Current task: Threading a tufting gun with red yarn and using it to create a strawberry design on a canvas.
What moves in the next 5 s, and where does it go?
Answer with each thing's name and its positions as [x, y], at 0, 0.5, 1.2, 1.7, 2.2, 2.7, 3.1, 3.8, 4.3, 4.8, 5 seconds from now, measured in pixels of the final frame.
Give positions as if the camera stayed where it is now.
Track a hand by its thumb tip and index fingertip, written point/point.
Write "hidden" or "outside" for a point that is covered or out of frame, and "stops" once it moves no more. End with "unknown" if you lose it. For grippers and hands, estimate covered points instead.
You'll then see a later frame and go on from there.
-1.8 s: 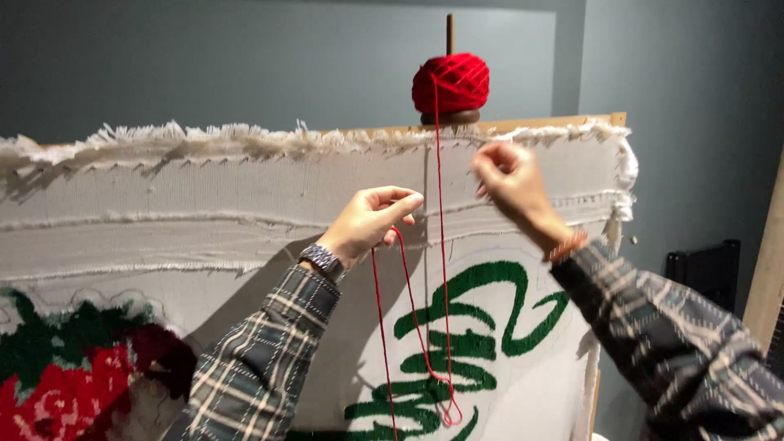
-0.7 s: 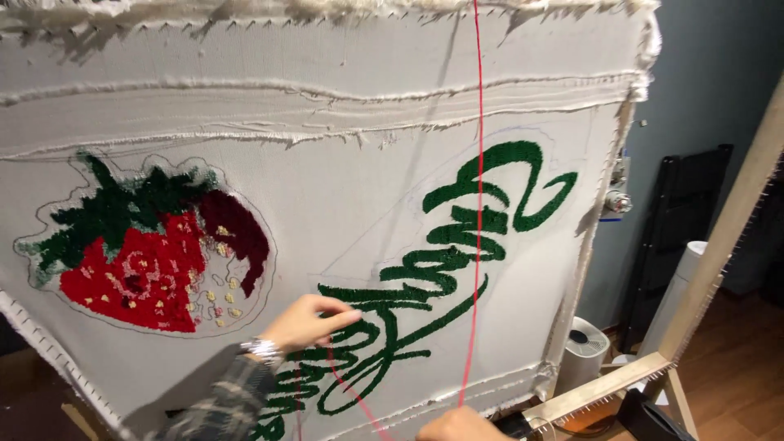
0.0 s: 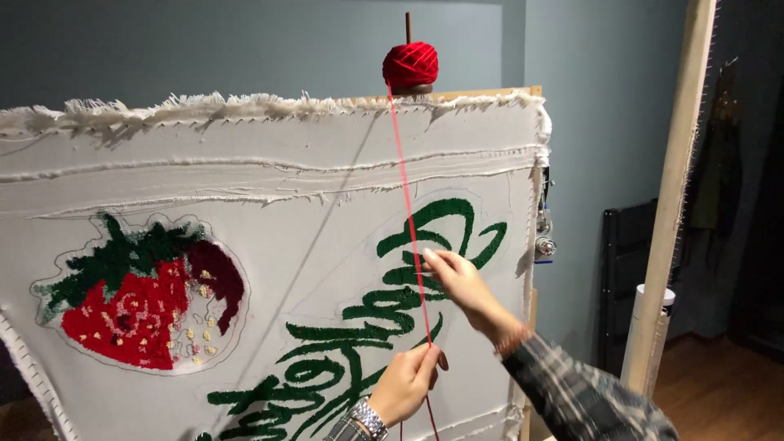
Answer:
red yarn strand: [424, 306] [414, 284] [406, 287] [393, 303] [382, 323] [369, 370] [436, 322] outside outside outside outside
left hand: [436, 346]/[440, 372] [436, 356]/[442, 360] [443, 354]/[440, 361] [437, 373]/[430, 371] [433, 389]/[425, 385] [424, 422]/[411, 401] outside [374, 424]/[373, 426] outside outside outside
right hand: [424, 254]/[422, 255] [399, 237]/[390, 243] [391, 242]/[378, 235] [379, 273]/[364, 269] [365, 302]/[349, 299] [357, 367]/[344, 361] [431, 336]/[430, 347] [410, 407]/[407, 364] outside outside outside

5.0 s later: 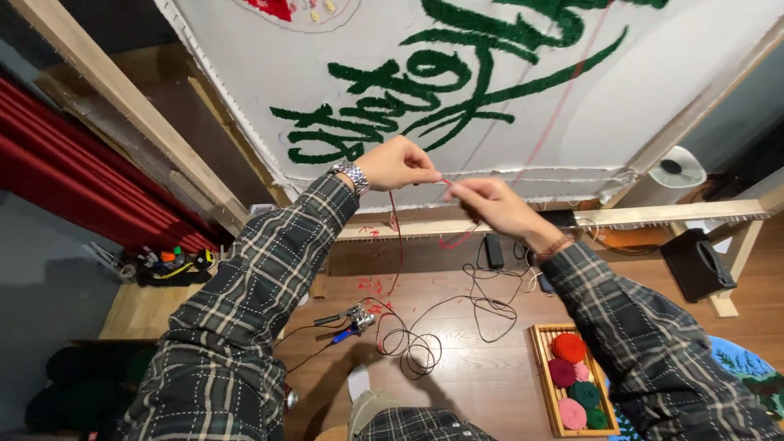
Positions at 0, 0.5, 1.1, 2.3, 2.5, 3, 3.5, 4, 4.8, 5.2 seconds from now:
red yarn strand: [446, 184] [420, 201] [373, 201] [399, 258] [391, 269] [382, 288] [380, 295] [373, 302] [366, 304] [367, 305]
left hand: [437, 179]/[434, 181] [338, 168]/[338, 172] [349, 191]/[355, 190] [396, 248]/[397, 244] [391, 267]/[392, 264] [383, 287]/[382, 286] [376, 294]/[376, 294] [370, 298]/[372, 297] [364, 301]/[366, 299] [363, 306]/[367, 303]
right hand: [453, 187]/[445, 197] [500, 233]/[507, 240] [391, 208]/[390, 211] [401, 265]/[400, 260] [391, 272]/[390, 268] [380, 291]/[379, 288] [374, 297]/[372, 293] [371, 302]/[369, 299] [366, 308]/[364, 304] [365, 308]/[363, 304]

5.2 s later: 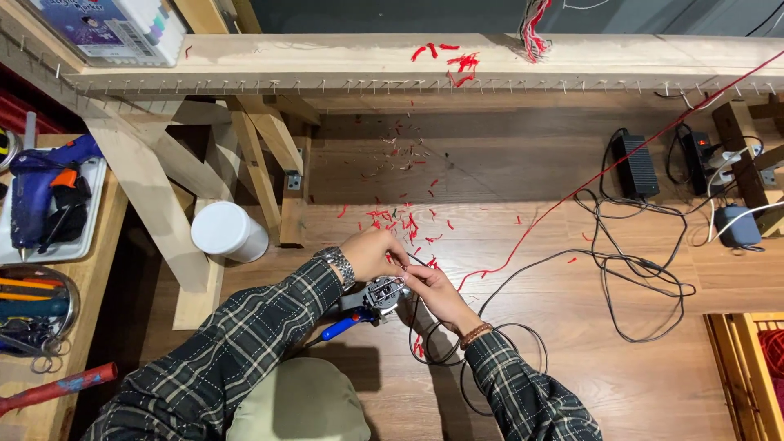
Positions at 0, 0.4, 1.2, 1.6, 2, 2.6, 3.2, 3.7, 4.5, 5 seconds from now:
red yarn strand: [408, 269] [413, 253] [635, 144] [661, 133] [551, 188] [445, 271] [429, 288] [429, 272] [444, 268] [443, 271]
wire threader with yarn tassel: [533, 29] [533, 29] [533, 29] [592, 4] [369, 236] [371, 260] [387, 258] [401, 252] [428, 248] [430, 252]
left hand: [403, 274]/[410, 266] [418, 244]/[419, 242] outside outside [426, 221]/[423, 215] [368, 281]/[380, 269] [383, 287]/[387, 265] [407, 277]/[404, 254] [434, 269]/[435, 254] [441, 275]/[441, 267]
right hand: [403, 276]/[396, 268] [411, 254]/[409, 239] [633, 136]/[621, 128] [654, 133]/[634, 122] [544, 159]/[546, 151] [436, 251]/[427, 242] [404, 275]/[401, 266] [430, 259]/[427, 252] [445, 270]/[437, 258] [454, 266]/[440, 263]

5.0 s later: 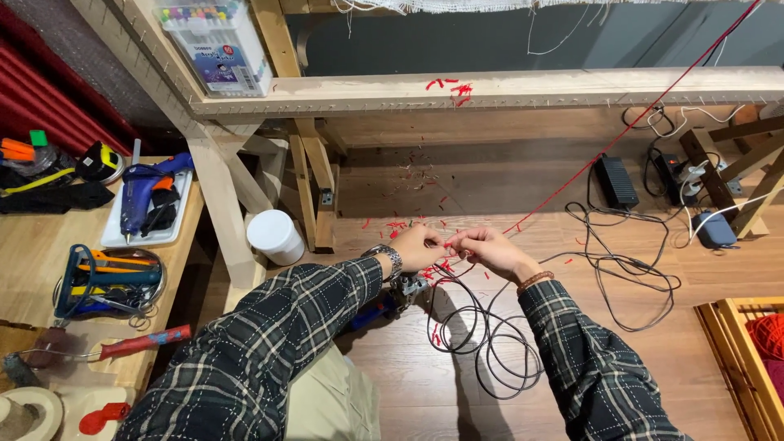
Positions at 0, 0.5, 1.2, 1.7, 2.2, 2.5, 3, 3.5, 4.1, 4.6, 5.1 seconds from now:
red yarn strand: [447, 249] [447, 244] [437, 259] [433, 262] [436, 263] [432, 259] [485, 238] stops
wire threader with yarn tassel: [437, 249] [437, 244] [413, 249] [401, 256] [394, 257] [386, 257] [313, 274] [335, 258] [370, 232] [374, 202] [496, 86]
left hand: [446, 255]/[446, 252] [443, 243]/[442, 247] [410, 250]/[410, 254] [399, 275]/[401, 256] [393, 278]/[395, 264] [387, 272]/[386, 267] [322, 265]/[323, 262] [286, 223]/[288, 223] [379, 207]/[381, 205] [378, 189]/[384, 174] [400, 257]/[402, 236]
right hand: [456, 247]/[445, 246] [451, 244]/[445, 241] [435, 251]/[431, 247] [429, 253]/[424, 250] [433, 253]/[429, 251] [428, 258]/[423, 252] [429, 257]/[425, 252] [427, 254]/[423, 244] [421, 181]/[419, 177] [425, 147]/[423, 142] outside

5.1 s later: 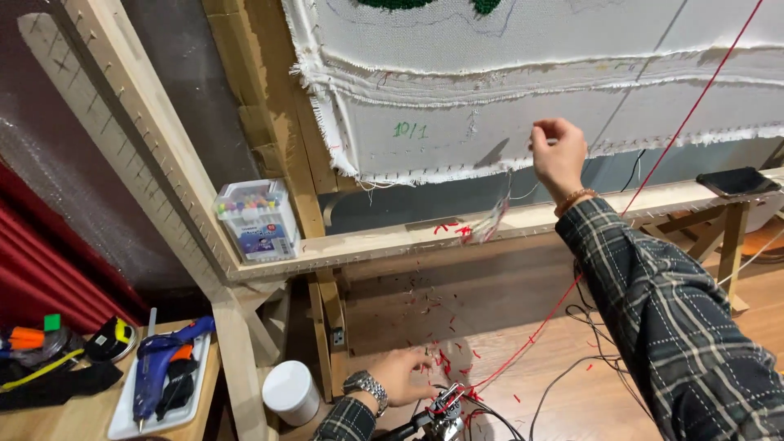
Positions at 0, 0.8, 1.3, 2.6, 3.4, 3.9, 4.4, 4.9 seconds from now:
wire threader with yarn tassel: [490, 223] [494, 199] stops
clump of red yarn scraps: [459, 230] [459, 230] [460, 235] [455, 224] [434, 227] [432, 228] [463, 283] hidden
left hand: [440, 391]/[433, 367] [434, 412]/[428, 381] [433, 411]/[426, 379] [430, 410]/[422, 382] [422, 412]/[417, 383] outside/[418, 409] outside/[413, 432] [453, 419]/[440, 390]
right hand: [533, 129]/[530, 126] [472, 223]/[469, 219] [462, 239]/[464, 242] [459, 222]/[459, 226] [435, 229]/[433, 226] [425, 233]/[431, 235] [468, 283]/[464, 265] [483, 388]/[467, 366]

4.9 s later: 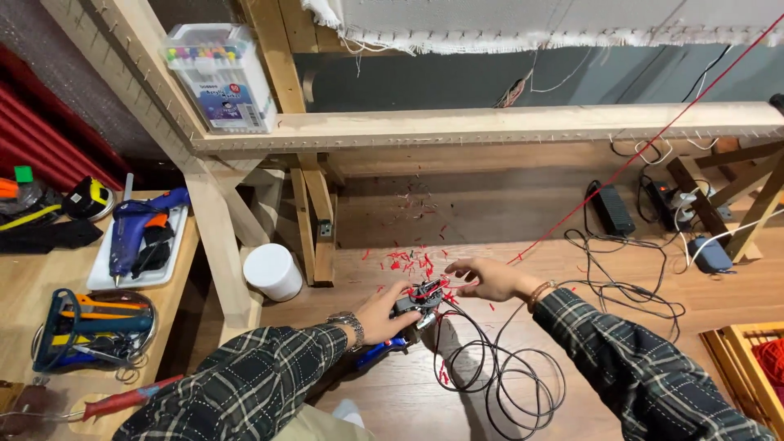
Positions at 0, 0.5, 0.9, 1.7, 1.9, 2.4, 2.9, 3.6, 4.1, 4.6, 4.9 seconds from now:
tufting gun with blue handle: [416, 311] [417, 322] [448, 301] [497, 242] [529, 195] outside hidden hidden hidden hidden hidden
left hand: [419, 316]/[413, 288] [403, 301]/[409, 286] [397, 266]/[411, 245] [400, 204]/[420, 204] [417, 163]/[414, 185] outside unknown
right hand: [458, 293]/[447, 271] [469, 302]/[454, 266] [460, 264]/[454, 274] [550, 277]/[547, 255] [594, 264]/[548, 235] [725, 62]/[631, 100] unknown

